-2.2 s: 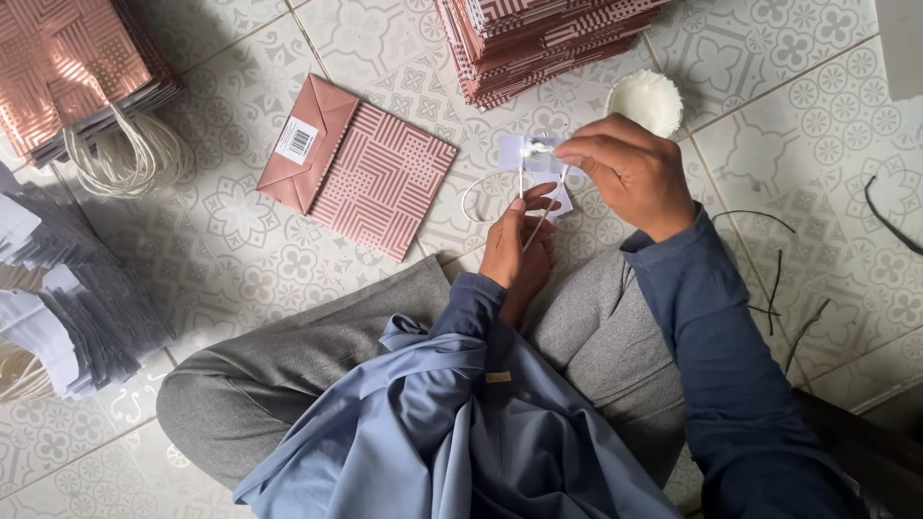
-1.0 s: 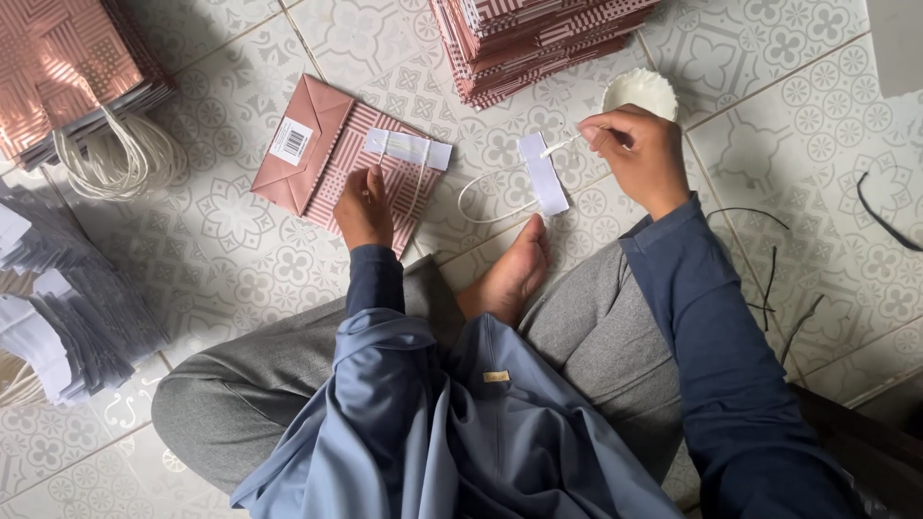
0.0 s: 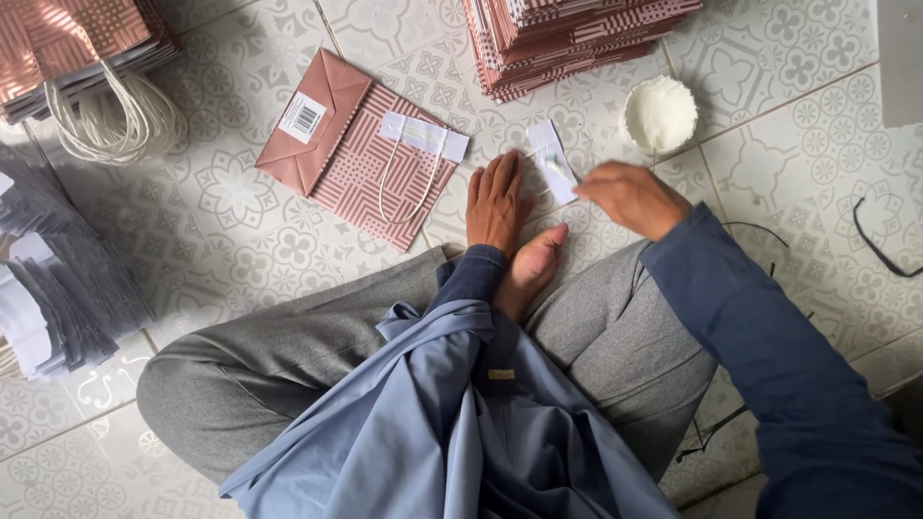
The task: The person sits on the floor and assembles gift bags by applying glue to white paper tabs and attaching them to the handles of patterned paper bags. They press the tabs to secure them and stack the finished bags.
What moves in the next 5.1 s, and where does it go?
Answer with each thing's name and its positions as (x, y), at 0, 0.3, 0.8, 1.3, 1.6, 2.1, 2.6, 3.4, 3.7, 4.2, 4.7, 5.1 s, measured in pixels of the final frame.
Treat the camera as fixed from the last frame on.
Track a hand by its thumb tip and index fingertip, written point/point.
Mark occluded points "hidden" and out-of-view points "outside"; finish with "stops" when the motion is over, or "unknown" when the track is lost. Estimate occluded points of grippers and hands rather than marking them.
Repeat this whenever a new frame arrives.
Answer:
white cord handle with paper tab: (415, 159) (415, 159) (415, 159) (415, 159) (415, 159) (415, 159) (415, 159) (415, 159) (415, 159) (415, 159) (439, 157) (556, 144)
white cord handle with paper tab: (537, 170) (537, 170) (537, 170) (537, 170) (537, 170) (537, 170) (537, 170) (540, 167) (558, 162) (466, 195) (554, 143) (586, 136)
small glue brush: (568, 176) (582, 176) (613, 179) (679, 138) (684, 139) (686, 137) (683, 141) (682, 128) stops
left hand: (535, 199)/(520, 156) (535, 198)/(521, 156) (534, 195)/(519, 154) (525, 198)/(519, 154) (532, 195)/(519, 154) (532, 198)/(518, 155) (533, 197)/(521, 154) (536, 189)/(518, 156) (559, 202)/(530, 155) (501, 217)/(463, 176) (401, 190)/(401, 180) (464, 194)/(443, 141)
right hand: (589, 200)/(580, 203) (603, 184)/(590, 183) (637, 185)/(620, 183) (715, 155)/(701, 143) (725, 159)/(708, 147) (724, 158)/(708, 147) (724, 151)/(707, 98) (720, 145)/(712, 104) (577, 179)/(569, 154) (496, 187)/(500, 172) (540, 144)/(555, 139) (558, 136)/(570, 124)

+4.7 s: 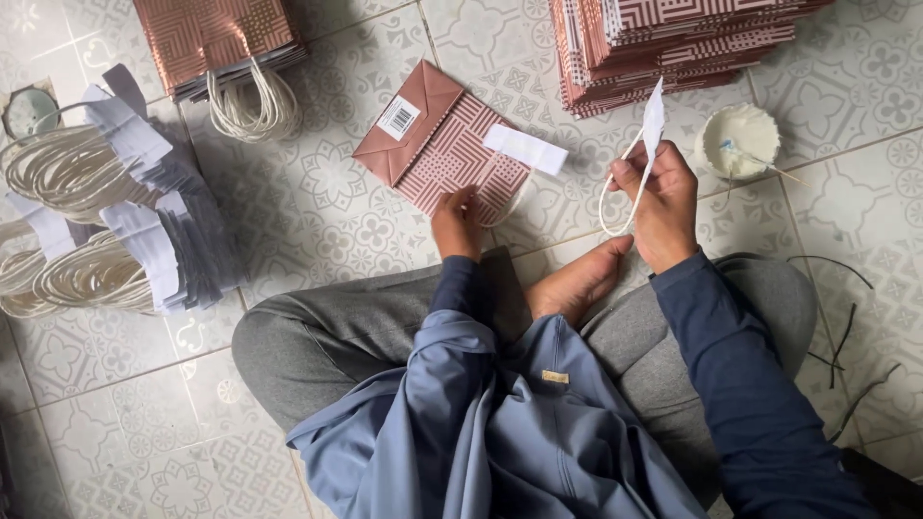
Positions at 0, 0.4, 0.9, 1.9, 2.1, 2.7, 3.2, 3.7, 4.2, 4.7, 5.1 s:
white cord handle with paper tab: (512, 170) (630, 169) stops
white cord handle with paper tab: (639, 151) (666, 149) (525, 220) (502, 192) stops
left hand: (472, 197)/(474, 188) (530, 206)/(517, 155) (464, 189)/(452, 152) (461, 174)/(453, 149) (465, 178)/(454, 151) (472, 184)/(458, 155) (473, 187)/(460, 156) (476, 190)/(464, 156) (477, 192)/(468, 157) (484, 201)/(476, 168) (480, 196)/(477, 168)
right hand: (616, 160)/(631, 158) (634, 154)/(647, 145) (546, 221)/(541, 208) (532, 188)/(530, 178) (528, 194)/(525, 184) (530, 192)/(526, 189) stops

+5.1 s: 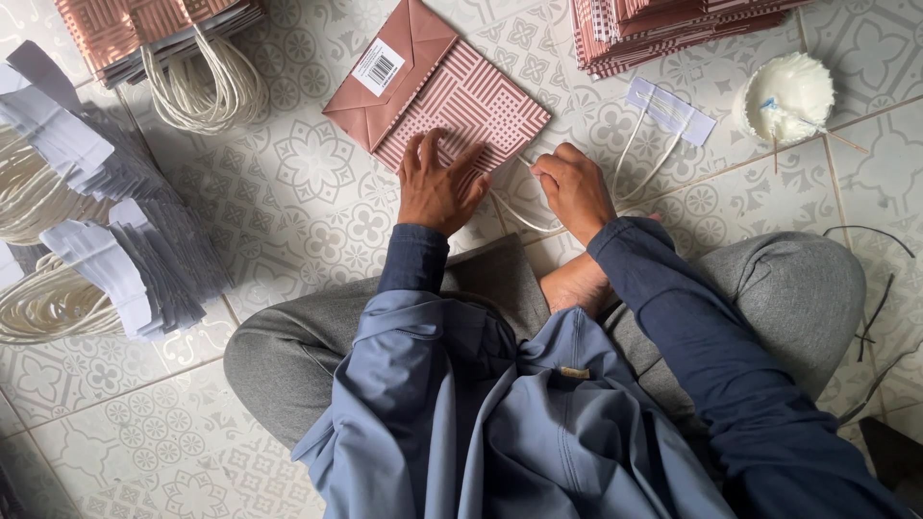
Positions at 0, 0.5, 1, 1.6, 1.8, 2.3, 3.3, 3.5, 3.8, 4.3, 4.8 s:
pink patterned paper bag: (436, 108) (436, 108) (437, 109) (437, 111) (437, 111) (437, 111) (431, 133) (353, 41) (455, 122) (456, 109) (438, 99)
white cord handle with paper tab: (655, 137) (655, 137) (655, 137) (655, 137) (655, 137) (655, 137) (655, 137) (655, 137) (655, 137) (660, 156) (684, 181)
white cord handle with paper tab: (513, 180) (512, 182) (514, 183) (516, 186) (515, 188) (513, 193) (510, 212) (511, 216) (512, 224) (521, 201) (504, 157)
left hand: (485, 181)/(478, 146) (486, 179)/(478, 148) (489, 191)/(480, 148) (510, 158)/(530, 121) (510, 163)/(531, 120) (510, 161)/(523, 118) (485, 144)/(479, 115) (374, 157)/(370, 98) (430, 218)/(392, 190) (494, 198)/(501, 193) (469, 177)/(475, 147)
right hand: (541, 172)/(537, 174) (541, 173)/(537, 175) (542, 175)/(537, 176) (542, 173)/(534, 170) (546, 175)/(534, 168) (530, 106)/(535, 74) (510, 119)/(506, 68) (447, 142)/(413, 96) (481, 179)/(474, 149) (656, 160)/(681, 136) (708, 194)/(718, 179)

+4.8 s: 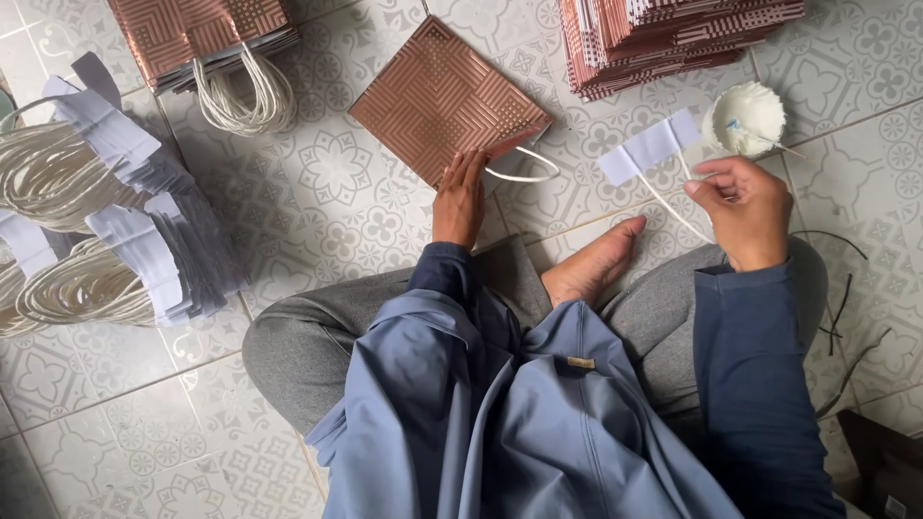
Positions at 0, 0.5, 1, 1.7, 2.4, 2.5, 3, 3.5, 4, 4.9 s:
white cord handle with paper tab: (666, 176) (533, 195) (526, 168) (518, 179) (517, 177) (518, 177) (515, 176) (518, 178) (520, 177) (529, 177)
white cord handle with paper tab: (508, 160) (500, 151) (503, 152) (510, 162) (516, 168) (517, 171) (515, 168) (517, 174) (524, 171) (524, 171)
left hand: (476, 178)/(482, 151) (469, 170)/(478, 145) (467, 169)/(480, 142) (475, 177)/(483, 146) (482, 181)/(490, 151) (484, 182)/(491, 153) (480, 182)/(489, 152) (487, 183)/(491, 153) (526, 128)/(526, 93) (526, 123)/(529, 82)
right hand: (687, 183)/(695, 170) (551, 193)/(550, 180) (555, 159)/(553, 148) (544, 172)/(543, 165) (542, 170)/(540, 165) (542, 170)/(541, 165) (541, 173)/(540, 167) (538, 172)/(539, 166) (539, 168)/(542, 169) (544, 169)/(541, 149)

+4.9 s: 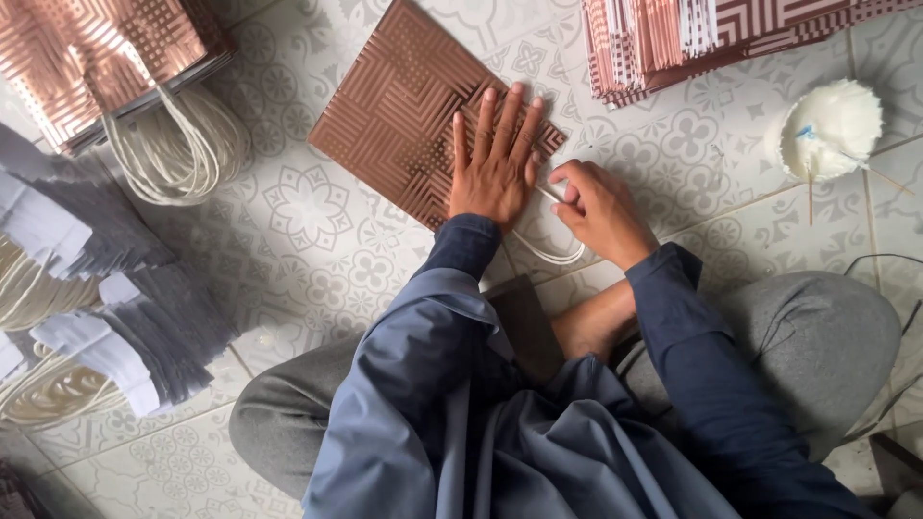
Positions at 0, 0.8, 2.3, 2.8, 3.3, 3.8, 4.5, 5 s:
pink patterned paper bag: (436, 123) (436, 123) (436, 123) (431, 134) (435, 120) (87, 22) (65, 47) (65, 47)
white cord handle with paper tab: (539, 219) hidden hidden (523, 227) (511, 229) (176, 152) (98, 164) hidden
white cord handle with paper tab: (538, 216) hidden hidden (521, 227) (508, 229) (172, 151) (94, 163) hidden
left hand: (535, 150)/(539, 101) (502, 169)/(498, 126) (532, 154)/(525, 103) (452, 257)/(423, 236) (420, 242)/(385, 218) (51, 125)/outside (201, 212)/(190, 210) (531, 314)/(553, 292)
right hand: (558, 207)/(554, 186) (435, 168)/(417, 130) (444, 147)/(438, 98) (526, 121)/(531, 74) (537, 105)/(529, 77) outside (246, 164)/(270, 162) (705, 299)/(597, 265)

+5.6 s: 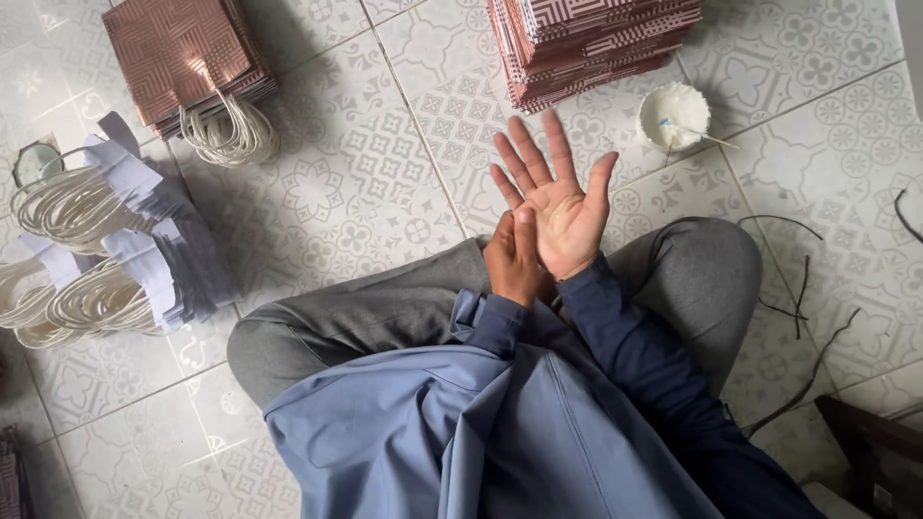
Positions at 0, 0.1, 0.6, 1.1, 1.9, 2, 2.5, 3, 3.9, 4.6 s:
pink patterned paper bag: (606, 10) (606, 10) (606, 10) outside (446, 48) (410, 86) (397, 187) (387, 186) stops
white cord handles with paper tabs: hidden hidden hidden hidden hidden hidden (138, 287) (138, 287) (113, 293) (189, 250)
left hand: (521, 211)/(536, 217) (505, 203)/(529, 212) (503, 177)/(535, 154) (534, 19)/outside (390, 91)/(326, 48) (372, 168)/(331, 137) (397, 222)/(353, 205) (166, 267)/(134, 256) (31, 329)/(22, 322) (119, 294)/(102, 283)
right hand: (620, 157)/(556, 112) (612, 164)/(542, 120) (528, 196)/(499, 178) outside outside outside/(446, 22) (426, 162)/(423, 125) (289, 231)/(271, 208) (164, 298)/(149, 262) (220, 241)/(225, 236)

